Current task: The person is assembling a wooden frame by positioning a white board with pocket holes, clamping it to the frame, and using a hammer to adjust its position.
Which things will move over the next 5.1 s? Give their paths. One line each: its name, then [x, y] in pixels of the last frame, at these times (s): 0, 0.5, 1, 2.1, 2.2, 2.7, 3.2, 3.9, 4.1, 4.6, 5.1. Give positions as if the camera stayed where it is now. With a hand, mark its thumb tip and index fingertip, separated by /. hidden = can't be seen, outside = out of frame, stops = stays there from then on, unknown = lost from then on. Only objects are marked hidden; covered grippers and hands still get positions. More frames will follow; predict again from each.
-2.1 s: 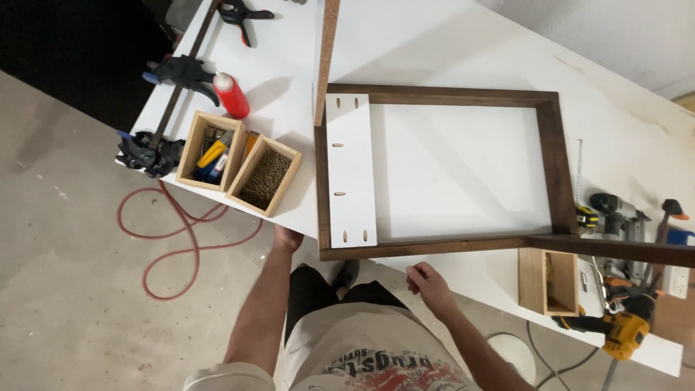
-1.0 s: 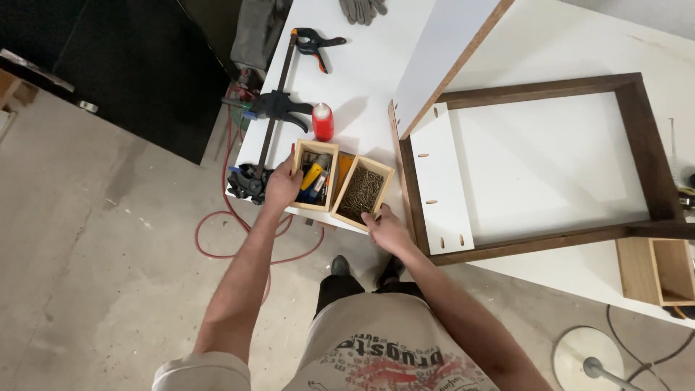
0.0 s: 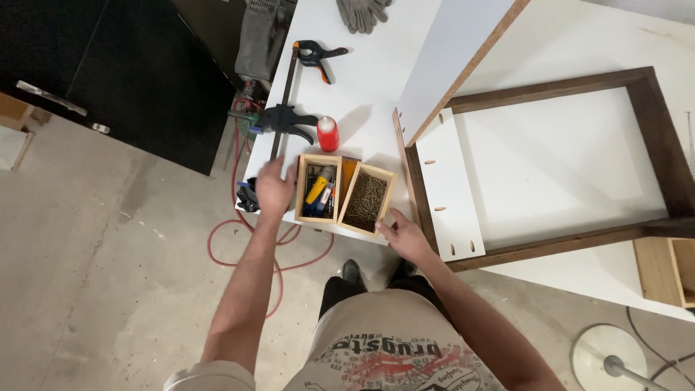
wooden box with utility knife and small tools: [318, 190] [318, 190] [318, 190] [318, 190] [318, 190] [318, 190] [318, 190] [300, 138] [298, 109] [307, 101] [307, 101]
wooden box of screws: [367, 200] [367, 201] [367, 201] [367, 201] [367, 201] [367, 201] [367, 201] [352, 145] [347, 123] [349, 107] [349, 107]
black bar clamp with blue pads: [281, 119] [279, 115] [284, 156] [553, 328] [561, 330] [572, 338] [569, 323] [568, 311] [563, 314] [534, 298] [497, 288]
red glue bottle: [327, 134] [327, 134] [327, 134] [330, 132] [338, 109] [369, 53] [373, 49] stops
crumpled black cloth: [248, 197] [248, 197] [248, 197] [248, 197] [248, 197] [248, 197] [248, 197] [248, 197] [248, 197] [248, 197] [274, 184]
left hand: [293, 166]/[285, 156] [277, 161]/[269, 162] [276, 204]/[266, 196] [335, 137]/[326, 120] [347, 118]/[334, 96] [373, 52]/[360, 34] [360, 139]/[348, 134] [335, 146]/[326, 144] [330, 120]/[320, 112] [322, 127]/[317, 120] [285, 191]/[254, 170]
right hand: [373, 223]/[390, 212] [402, 243]/[408, 241] [398, 230]/[388, 213] [560, 344]/[519, 301] [569, 346]/[528, 303] [576, 367]/[531, 326] [572, 346]/[529, 310] [574, 330]/[530, 292] [566, 334]/[526, 297] [541, 315]/[501, 282] [506, 302]/[473, 272]

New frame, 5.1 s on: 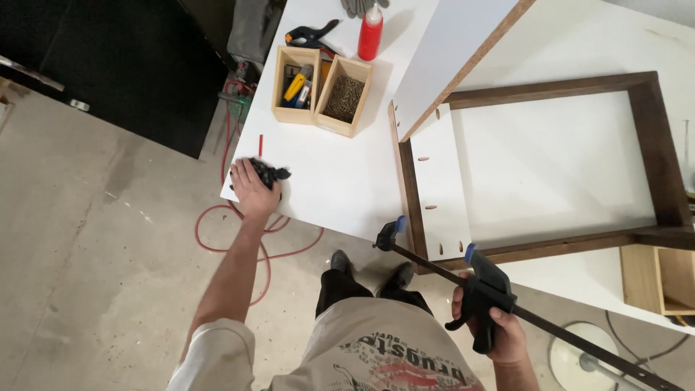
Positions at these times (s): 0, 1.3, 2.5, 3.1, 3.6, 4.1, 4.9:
black bar clamp with blue pads: [485, 295] [461, 197] [495, 148] [485, 150] stops
crumpled black cloth: [264, 174] [279, 143] stops
left hand: [275, 181]/[243, 159] [340, 186]/[340, 184] [381, 148]/[380, 149] [394, 146]/[392, 148] [394, 143]/[390, 146] [395, 143]/[390, 146] [400, 144]/[392, 145]
right hand: [493, 309]/[462, 276] [495, 185]/[440, 193] [522, 140]/[479, 148] [505, 142]/[472, 152] [501, 137]/[471, 160] [486, 141]/[468, 163] [486, 148]/[467, 164]

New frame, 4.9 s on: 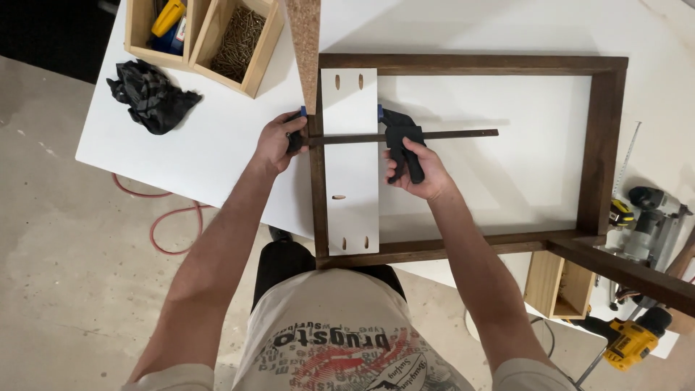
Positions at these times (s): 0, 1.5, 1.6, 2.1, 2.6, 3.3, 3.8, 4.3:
left hand: [308, 119]/[304, 115] [309, 119]/[305, 117] [308, 120]/[305, 117] [308, 120]/[306, 118] [308, 120]/[305, 118] [309, 120]/[306, 117] [307, 121]/[304, 118] [308, 131]/[305, 129]
right hand: [408, 138]/[386, 153] [394, 157]/[400, 158] [394, 155]/[394, 155] [390, 144]/[394, 162] [390, 163]/[397, 162] [405, 135]/[390, 159] [425, 144]/[396, 146] [425, 142]/[392, 154]

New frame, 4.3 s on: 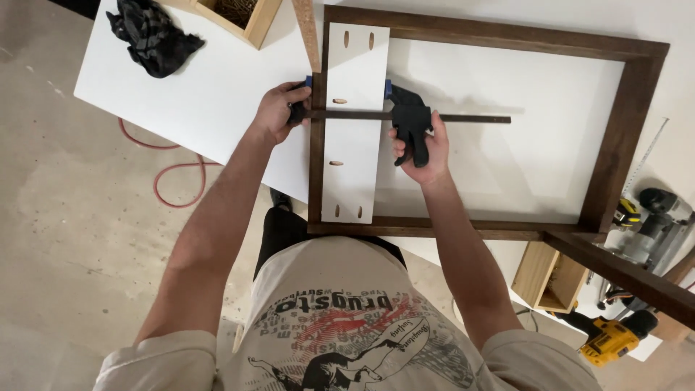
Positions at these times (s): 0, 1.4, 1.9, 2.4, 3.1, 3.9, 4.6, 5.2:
black bar clamp with blue pads: [410, 116] [395, 236] [397, 236] [398, 236] [413, 123] [409, 110] stops
left hand: [312, 89]/[310, 87] [307, 212]/[307, 205] [309, 212]/[309, 207] [307, 211]/[307, 204] [309, 89]/[307, 87] [311, 81]/[308, 80] stops
right hand: [433, 112]/[397, 123] [389, 237]/[382, 251] [419, 233]/[376, 239] [423, 234]/[380, 239] [414, 130]/[392, 138] [406, 112]/[391, 123] [402, 115]/[393, 132] [404, 118]/[389, 131]

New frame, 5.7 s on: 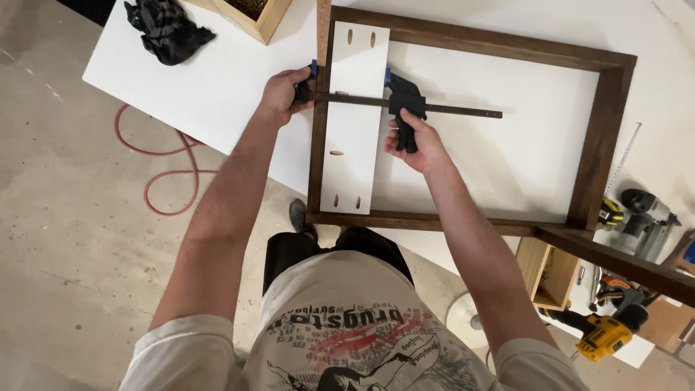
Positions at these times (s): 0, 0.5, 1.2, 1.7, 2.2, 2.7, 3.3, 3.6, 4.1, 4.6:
left hand: [309, 69]/[311, 76] [307, 148]/[306, 154] [324, 201]/[307, 168] [320, 209]/[302, 187] [319, 202]/[301, 188] [301, 257]/[308, 247] outside outside outside outside
right hand: [402, 110]/[392, 125] [401, 107]/[395, 125] [373, 224]/[372, 223] [370, 217]/[370, 211] [363, 213]/[367, 203] [312, 250]/[295, 264] outside outside outside outside

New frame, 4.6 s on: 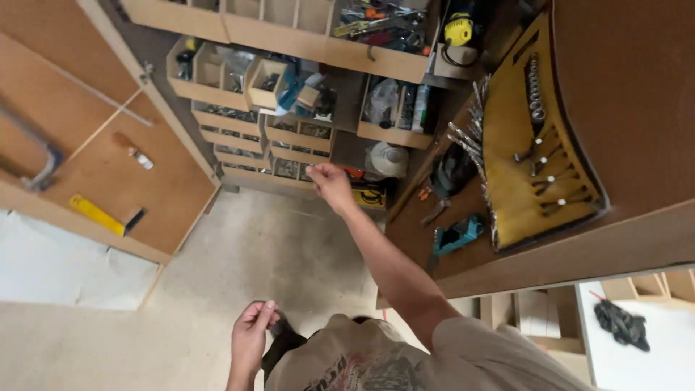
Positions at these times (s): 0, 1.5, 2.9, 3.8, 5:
left hand: [270, 303]/[276, 312] [284, 101]/[278, 106] outside outside outside
right hand: [308, 168]/[320, 185] [373, 3]/[372, 10] outside outside outside

